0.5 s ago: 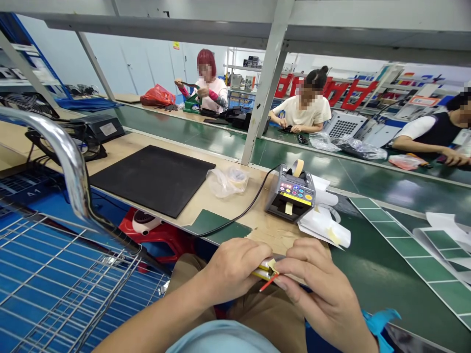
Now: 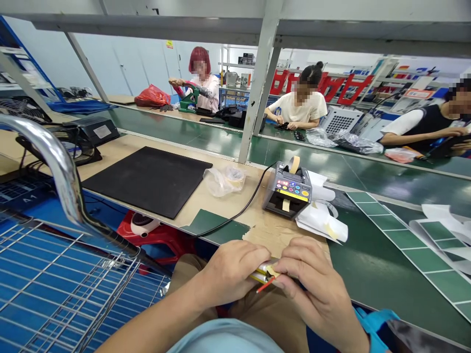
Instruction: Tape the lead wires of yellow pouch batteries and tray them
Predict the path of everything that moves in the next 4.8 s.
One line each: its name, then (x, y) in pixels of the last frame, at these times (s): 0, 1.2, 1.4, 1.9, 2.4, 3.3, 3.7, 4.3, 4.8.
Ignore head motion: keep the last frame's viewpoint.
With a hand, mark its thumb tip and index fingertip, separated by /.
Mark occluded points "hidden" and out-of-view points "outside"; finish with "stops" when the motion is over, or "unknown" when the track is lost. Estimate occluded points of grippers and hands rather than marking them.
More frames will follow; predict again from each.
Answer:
yellow pouch battery with lead wires: (263, 274) (258, 258) (256, 259) (240, 245) (248, 274) (251, 279) (254, 269) (256, 259) (256, 263)
strip of beige tape: (271, 270) (255, 251) (258, 253) (238, 232) (252, 252) (256, 258) (255, 258) stops
strip of beige tape: (286, 205) (286, 205) (286, 205) (285, 206) (293, 271) (280, 272) (277, 259) (280, 249) (281, 261)
left hand: (267, 271)/(270, 264) (265, 272)/(263, 256) (262, 271)/(263, 261) (247, 256)/(243, 239) (256, 298)/(256, 266) (259, 306)/(256, 277) (261, 287)/(257, 269) (267, 271)/(261, 255) (266, 278)/(263, 254)
right hand: (281, 273)/(273, 273) (289, 269)/(275, 245) (278, 273)/(265, 251) (286, 205)/(279, 212) (294, 269)/(315, 274) (277, 275)/(301, 271) (283, 260)/(280, 229) (283, 261)/(273, 248) (279, 263)/(281, 260)

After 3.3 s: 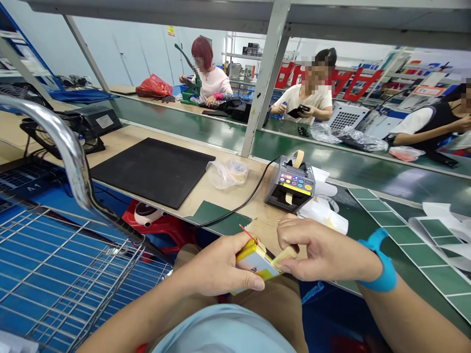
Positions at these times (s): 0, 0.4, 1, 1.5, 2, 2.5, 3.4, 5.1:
yellow pouch battery with lead wires: (255, 265) (258, 256) (261, 247) (261, 250) (255, 235) (258, 241) (269, 258) (267, 239)
strip of beige tape: (261, 246) (259, 245) (257, 240) (259, 243) (250, 225) (257, 240) (267, 262) (257, 234)
strip of beige tape: (284, 258) (283, 246) (289, 237) (289, 247) (271, 226) (274, 230) (287, 250) (285, 236)
left hand: (263, 289)/(259, 263) (265, 272)/(261, 256) (270, 258)/(265, 243) (270, 264)/(267, 242) (265, 247)/(260, 228) (261, 250)/(263, 231) (267, 259)/(274, 248) (280, 252)/(272, 232)
right hand: (281, 262)/(305, 258) (288, 247)/(285, 219) (288, 248)/(278, 236) (284, 249)/(286, 247) (303, 248)/(301, 248) (286, 241)/(278, 233) (290, 253)/(285, 253) (285, 252)/(283, 226)

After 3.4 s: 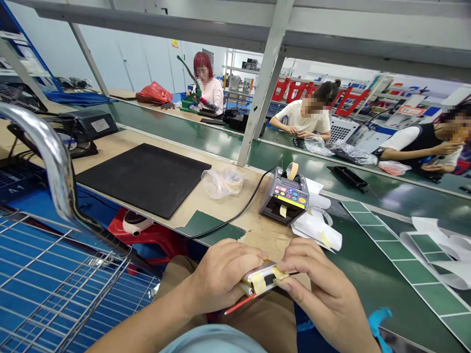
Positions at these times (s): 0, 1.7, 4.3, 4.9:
yellow pouch battery with lead wires: (261, 278) (260, 257) hidden hidden
strip of beige tape: (258, 283) (249, 251) hidden hidden
strip of beige tape: (280, 273) (274, 254) hidden hidden
left hand: (259, 279)/(267, 267) (272, 273)/(265, 249) unknown
right hand: (283, 275)/(277, 274) (278, 273)/(276, 243) unknown

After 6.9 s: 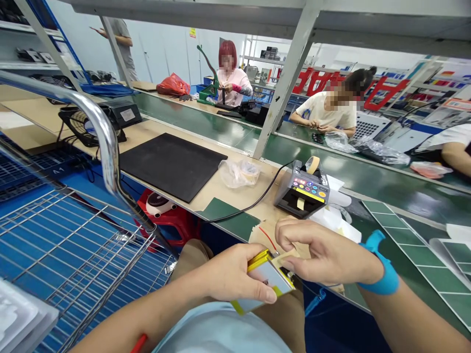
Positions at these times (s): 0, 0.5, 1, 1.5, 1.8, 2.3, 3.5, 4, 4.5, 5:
yellow pouch battery with lead wires: (263, 280) (267, 281) (264, 252) (261, 248) (263, 248) (265, 249) (265, 252) (266, 255) (268, 253) (264, 254)
strip of beige tape: (283, 258) (282, 256) (270, 238) (275, 235) (273, 243) (276, 241) (270, 249) (271, 250) (273, 247) (269, 247)
left hand: (276, 305)/(272, 276) (275, 304)/(275, 276) (271, 268)/(271, 250) (270, 262)/(270, 245) (273, 261)/(277, 247) (277, 263)/(277, 250) (270, 253)/(276, 245) (271, 261)/(275, 256) (276, 274)/(279, 261) (275, 270)/(271, 259)
right hand: (285, 264)/(302, 259) (278, 259)/(293, 258) (284, 243)/(277, 225) (272, 245)/(267, 244) (272, 246)/(272, 248) (276, 243)/(274, 229) (281, 256)/(278, 255) (284, 252)/(278, 256) (286, 250)/(276, 244) (286, 267)/(269, 252)

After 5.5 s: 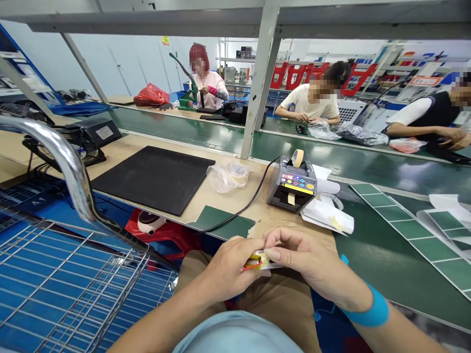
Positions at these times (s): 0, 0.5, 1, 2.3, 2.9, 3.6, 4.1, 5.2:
yellow pouch battery with lead wires: (259, 262) (260, 265) (258, 250) (249, 267) (249, 270) (255, 269) (252, 248) (261, 255)
strip of beige tape: (263, 259) (264, 261) (254, 245) (253, 246) (253, 244) (259, 245) (251, 239) (259, 244)
strip of beige tape: (291, 198) (291, 198) (291, 198) (268, 231) (290, 263) (281, 258) (273, 236) (283, 244)
left hand: (267, 268)/(265, 260) (264, 265)/(265, 267) (261, 263)/(261, 246) (260, 283)/(261, 260) (265, 284)/(261, 260) (269, 284)/(264, 261) (261, 260)/(257, 240) (271, 271)/(265, 250)
right hand: (268, 252)/(271, 254) (266, 253)/(272, 256) (312, 210)/(305, 214) (276, 264)/(269, 242) (287, 267)/(307, 263) (285, 261)/(299, 261) (284, 236)/(282, 212) (279, 252)/(278, 248)

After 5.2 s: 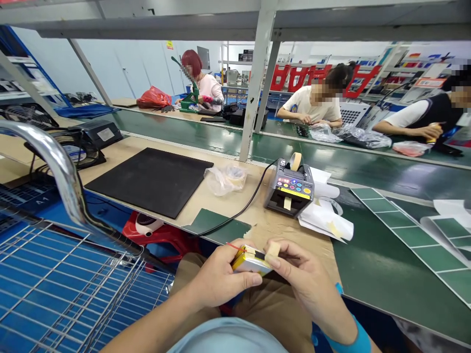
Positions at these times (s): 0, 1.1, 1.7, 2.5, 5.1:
yellow pouch battery with lead wires: (252, 262) (257, 271) (257, 260) (261, 269) outside
strip of beige tape: (249, 250) (255, 270) (256, 250) (254, 267) hidden
strip of beige tape: (273, 251) (273, 266) (272, 256) (276, 264) hidden
left hand: (261, 280)/(256, 257) (257, 271)/(266, 260) (265, 275)/(262, 260) (261, 273)/(268, 260) (187, 235)/(188, 219)
right hand: (269, 260)/(268, 256) (277, 265)/(272, 268) (282, 274)/(269, 256) (278, 270)/(272, 260) (289, 201)/(279, 209)

